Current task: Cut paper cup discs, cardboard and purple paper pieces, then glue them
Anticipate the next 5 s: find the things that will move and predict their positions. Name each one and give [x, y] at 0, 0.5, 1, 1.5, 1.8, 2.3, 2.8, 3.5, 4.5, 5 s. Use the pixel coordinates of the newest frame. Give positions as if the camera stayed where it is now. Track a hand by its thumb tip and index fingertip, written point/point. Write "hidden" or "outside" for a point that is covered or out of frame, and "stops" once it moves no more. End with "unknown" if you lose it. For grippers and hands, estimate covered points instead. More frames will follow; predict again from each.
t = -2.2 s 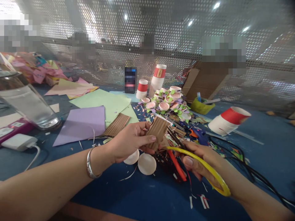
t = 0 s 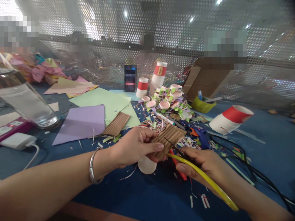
scissors with yellow and red handles: [183, 158] [185, 161] [187, 164] [188, 167] [190, 168] [192, 172] [193, 173] [191, 172] [191, 161] [190, 160]
corrugated cardboard piece: [165, 141] [166, 146] [168, 150] [170, 155] [171, 157] [172, 162] [172, 163] [170, 163] [159, 141] [161, 137]
left hand: [173, 147]/[164, 154] [173, 152]/[168, 158] [180, 157]/[171, 160] [176, 160]/[174, 164] [177, 162]/[175, 167] [179, 166]/[177, 172] [183, 168]/[179, 174] [182, 167]/[180, 174] [164, 139]/[153, 136] [162, 134]/[151, 133]
right hand: [172, 164]/[177, 168] [171, 165]/[182, 174] [172, 167]/[179, 175] [174, 168]/[178, 178] [172, 170]/[173, 176] [172, 173]/[173, 181] [173, 174]/[173, 184] [171, 170]/[173, 182] [177, 164]/[184, 172] [180, 169]/[178, 165]

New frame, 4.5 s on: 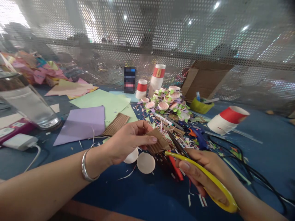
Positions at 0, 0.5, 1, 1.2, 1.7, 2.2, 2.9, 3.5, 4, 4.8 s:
scissors with yellow and red handles: [188, 160] [187, 158] [189, 162] [187, 162] [187, 165] [188, 164] [190, 170] [190, 170] [190, 168] [196, 146]
corrugated cardboard piece: [157, 141] [159, 137] [157, 129] [158, 131] [163, 144] [164, 142] [168, 154] [168, 156] [169, 156] [155, 146]
left hand: [161, 139]/[152, 136] [160, 134]/[149, 133] [155, 129]/[144, 128] [158, 131]/[146, 130] [167, 144]/[152, 141] [169, 141]/[165, 146] [179, 153]/[162, 159] [179, 156]/[162, 162] [181, 156]/[169, 163] [163, 147]/[169, 141]
right hand: [174, 163]/[182, 171] [177, 168]/[175, 164] [207, 201]/[173, 162] [194, 190]/[172, 165] [172, 165]/[175, 172] [170, 161]/[178, 171] [169, 169]/[173, 175] [169, 168]/[173, 180] [170, 166]/[176, 179] [184, 137]/[186, 153]

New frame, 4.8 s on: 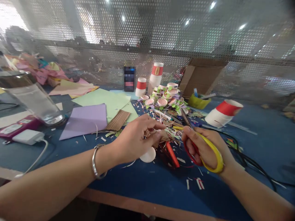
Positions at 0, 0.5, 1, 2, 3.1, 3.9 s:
scissors with yellow and red handles: [193, 134] [189, 135] [194, 133] [188, 137] [185, 150] [185, 152]
hexagonal cardboard piece: [162, 136] [162, 136] [161, 132] [158, 124] [166, 135] [169, 140]
right hand: [182, 127]/[184, 142] [176, 131]/[181, 141] [183, 127]/[185, 140] [176, 136]/[181, 142] [170, 152]/[177, 157] [168, 151]/[175, 157]

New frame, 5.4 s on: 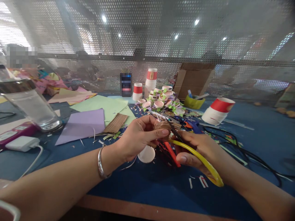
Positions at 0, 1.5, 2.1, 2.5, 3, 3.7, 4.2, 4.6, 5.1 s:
scissors with yellow and red handles: [184, 145] [184, 148] [184, 146] [186, 138] [185, 139] [186, 147] [185, 146] [185, 146] [185, 139]
hexagonal cardboard piece: [162, 131] [163, 136] [161, 134] [159, 128] [158, 126] [162, 129] [167, 135] [167, 136] [157, 123]
left hand: [170, 131]/[158, 129] [176, 134]/[166, 139] [171, 131]/[162, 133] [174, 131]/[161, 136] [166, 128]/[162, 132] [168, 128]/[162, 136] [172, 134]/[165, 142] [175, 133]/[166, 140] [167, 128]/[159, 133]
right hand: [172, 157]/[165, 143] [165, 147]/[183, 160] [165, 144]/[184, 160] [169, 140]/[184, 151] [174, 150]/[177, 147] [183, 165]/[181, 154] [173, 151]/[177, 155] [169, 145]/[180, 155] [172, 145]/[177, 146]

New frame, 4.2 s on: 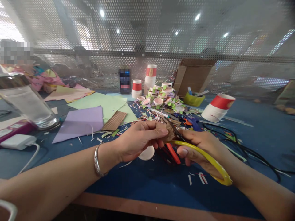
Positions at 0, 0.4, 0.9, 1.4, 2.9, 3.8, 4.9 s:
scissors with yellow and red handles: [184, 143] [185, 142] [185, 136] [184, 142] [188, 143] [192, 156] [195, 152]
hexagonal cardboard piece: [166, 132] [166, 133] [156, 120] [158, 127] [153, 123] [165, 178] [157, 168]
left hand: [171, 130]/[165, 139] [174, 130]/[165, 137] [166, 125]/[159, 130] [169, 130]/[161, 139] [155, 127]/[163, 126] [138, 136]/[136, 138] [141, 124]/[144, 126]
right hand: [172, 148]/[176, 152] [168, 142]/[179, 152] [171, 142]/[177, 143] [179, 165]/[171, 146] [174, 142]/[188, 147] [186, 151]/[185, 146] [153, 176]/[155, 170]

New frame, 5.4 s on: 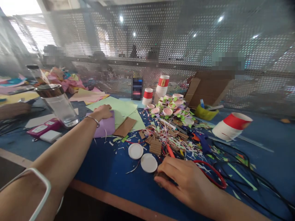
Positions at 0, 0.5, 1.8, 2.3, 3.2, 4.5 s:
hexagonal cardboard piece: [162, 179] [160, 180] [159, 187] hidden hidden hidden
purple paper sheet: [103, 125] [104, 120] [154, 157] [165, 180] [165, 175] [164, 175]
left hand: [114, 112]/[112, 108] [110, 102]/[110, 102] [132, 123]/[130, 119] outside/[157, 209] [152, 195]/[153, 204] [163, 206]/[160, 211]
right hand: [158, 178]/[158, 178] [158, 174]/[159, 174] [194, 184]/[186, 180] outside [197, 216]/outside [185, 211]/[186, 219]

